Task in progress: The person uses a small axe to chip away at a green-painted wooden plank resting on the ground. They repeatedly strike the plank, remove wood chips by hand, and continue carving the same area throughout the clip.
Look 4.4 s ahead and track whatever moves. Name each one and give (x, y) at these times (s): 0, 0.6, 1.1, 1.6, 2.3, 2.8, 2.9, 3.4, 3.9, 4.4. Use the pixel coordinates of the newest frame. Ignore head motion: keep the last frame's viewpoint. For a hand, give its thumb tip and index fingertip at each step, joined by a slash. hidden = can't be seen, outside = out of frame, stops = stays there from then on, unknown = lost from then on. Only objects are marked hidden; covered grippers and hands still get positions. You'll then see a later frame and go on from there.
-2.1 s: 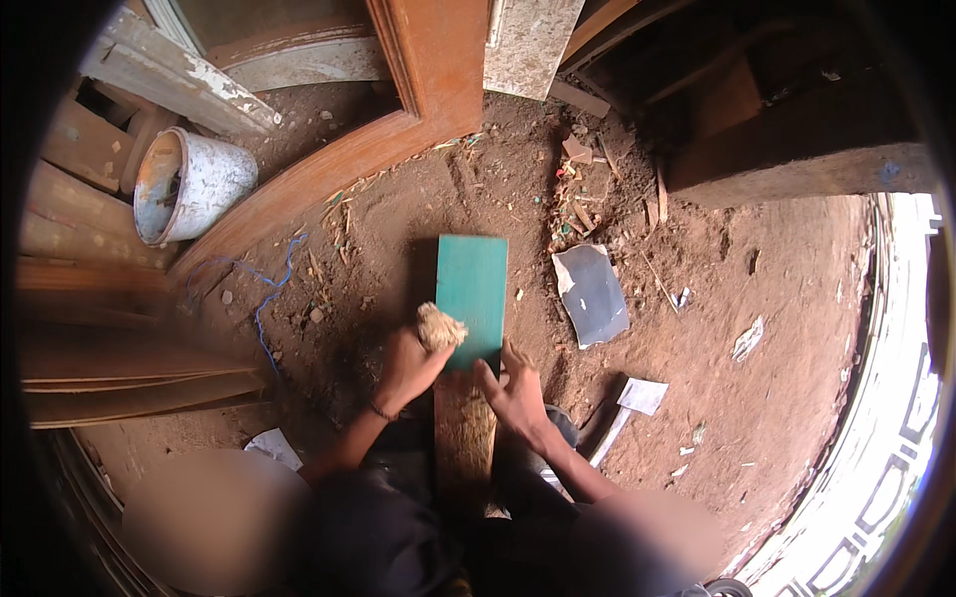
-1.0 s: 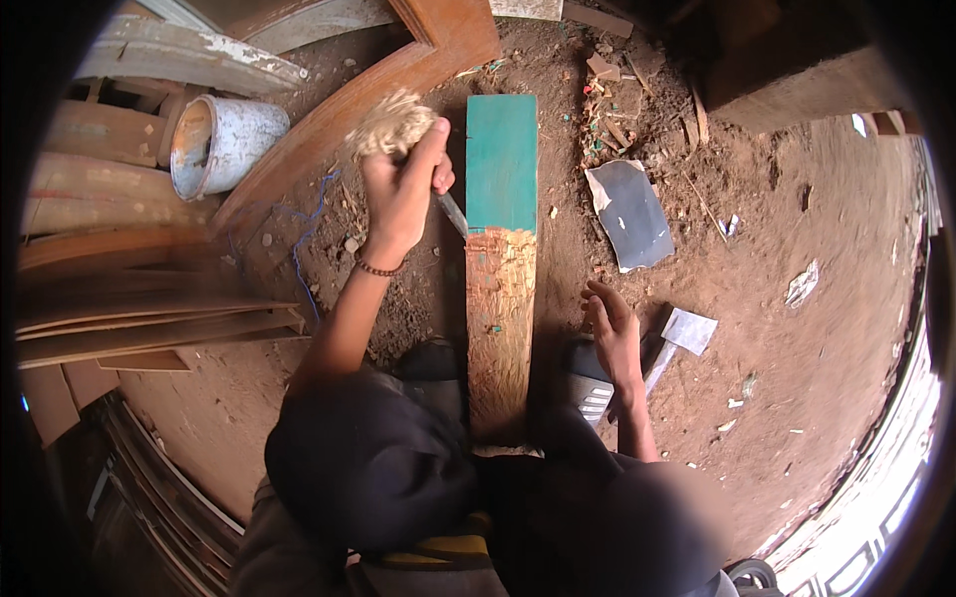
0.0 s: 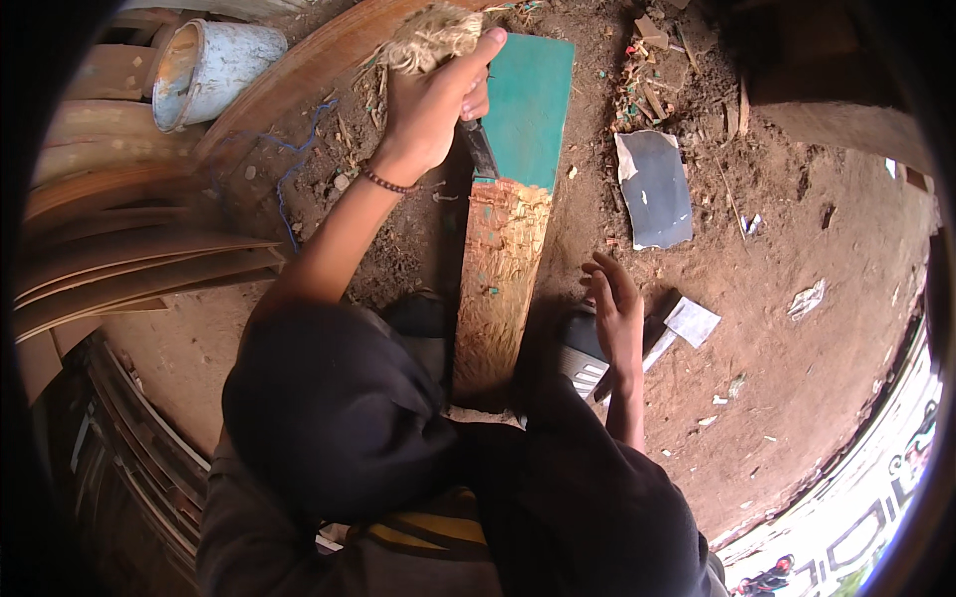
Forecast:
chisel with frayed wooden handle: (460, 104) (474, 109) (493, 156) (498, 157) (507, 154) (505, 153) (506, 154) (506, 160) (504, 168) (501, 175)
small axe: (666, 342) (666, 342) (666, 342) (666, 342) (684, 352) (783, 50) (715, 36) outside (786, 21) (651, 172)
green-painted wooden plank: (508, 212) (505, 213) (511, 256) (489, 285) stops
left hand: (500, 44)/(473, 71) (522, 47)/(510, 65) (538, 86)/(520, 114) (543, 92)/(519, 116) (551, 100)/(524, 124) (560, 110)/(535, 127) (555, 112)/(535, 125) (550, 121)/(532, 138) (554, 129)/(530, 145) (563, 143)/(549, 154)
right hand: (593, 271)/(594, 253) (515, 48)/(531, 30) (531, 92)/(551, 84) (661, 288)/(671, 289) (685, 339)/(676, 332) (760, 36)/(734, 45) (687, 36)/(678, 47) outside outside (640, 171)/(637, 172)

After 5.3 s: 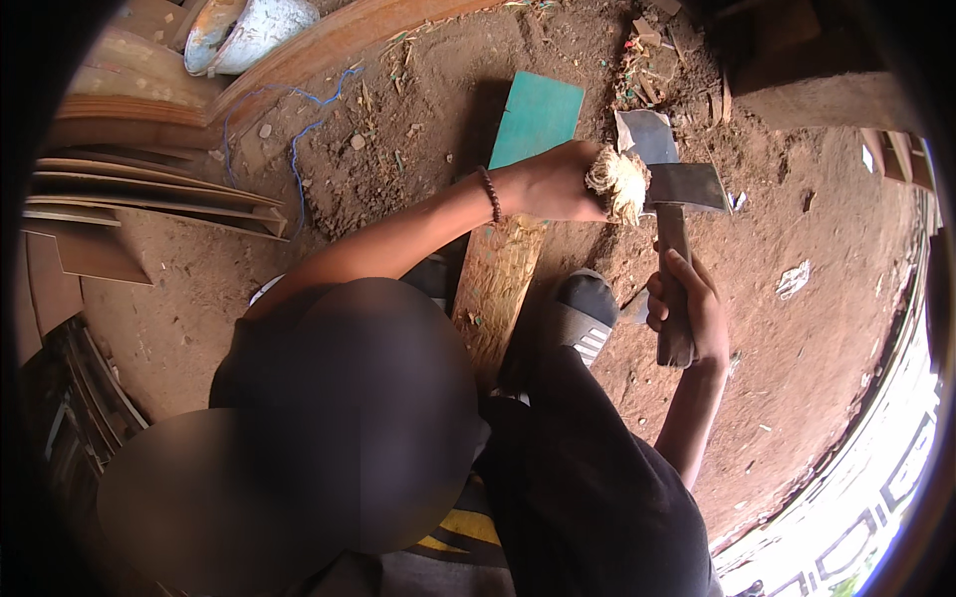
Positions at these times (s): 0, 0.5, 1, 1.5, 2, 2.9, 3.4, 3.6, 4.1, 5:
chisel with frayed wooden handle: (575, 185) (586, 199) (572, 184) (572, 190) (555, 214) (571, 215) (575, 208) (579, 200) (577, 198) (569, 196)
small axe: (675, 246) (780, 299) (779, 301) (719, 273) (651, 279) (687, 293) (724, 284) (774, 305) (767, 297) (680, 282)
left hand: (612, 218)/(627, 199) (613, 224)/(610, 207) (602, 219)/(609, 201) (601, 218)/(597, 209) (589, 228)/(583, 219) (621, 261)/(644, 218) (628, 242)/(641, 210) (631, 226)/(644, 198) (628, 224)/(643, 192) (622, 222)/(625, 203)
right hand: (674, 253)/(663, 249) (736, 313)/(727, 300) (738, 296)/(724, 288) (688, 285)/(685, 274) (645, 299)/(643, 290) (678, 303)/(671, 292) (714, 294)/(710, 277) (752, 301)/(755, 287) (743, 299)/(732, 281) (659, 309)/(660, 290)

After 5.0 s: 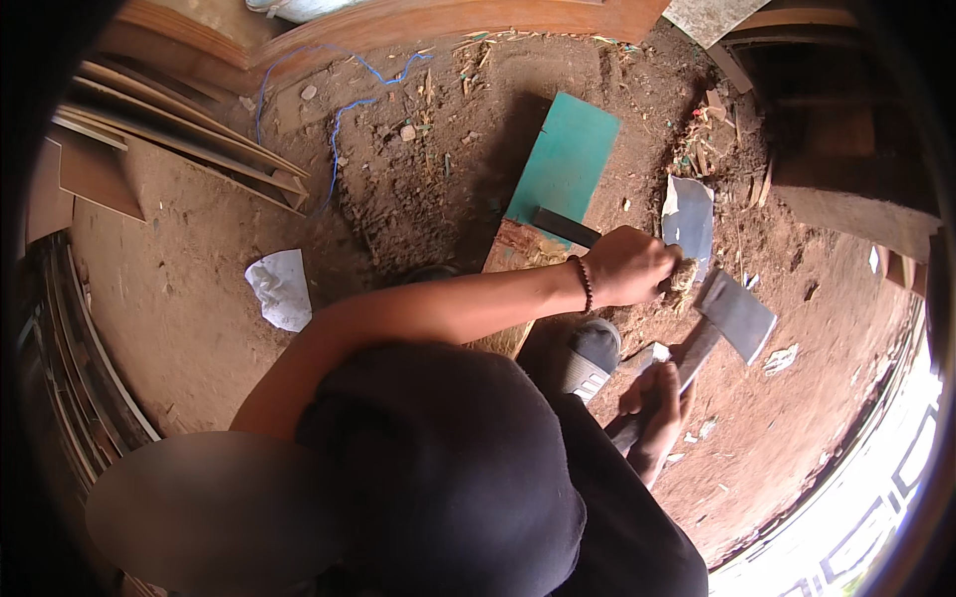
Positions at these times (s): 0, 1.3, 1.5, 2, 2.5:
chisel with frayed wooden handle: (606, 245) (600, 243) (591, 236) stops
small axe: (693, 352) (750, 378) (678, 337) (673, 338) (727, 351)
left hand: (650, 282)/(658, 266) (642, 276)/(647, 262) (634, 270)/(639, 257) (626, 266)/(631, 254) (634, 261)/(635, 246)
right hand: (668, 372)/(669, 353) (727, 365)/(722, 357) (671, 351)/(664, 347) (672, 348)/(665, 343) (698, 343)/(692, 340)

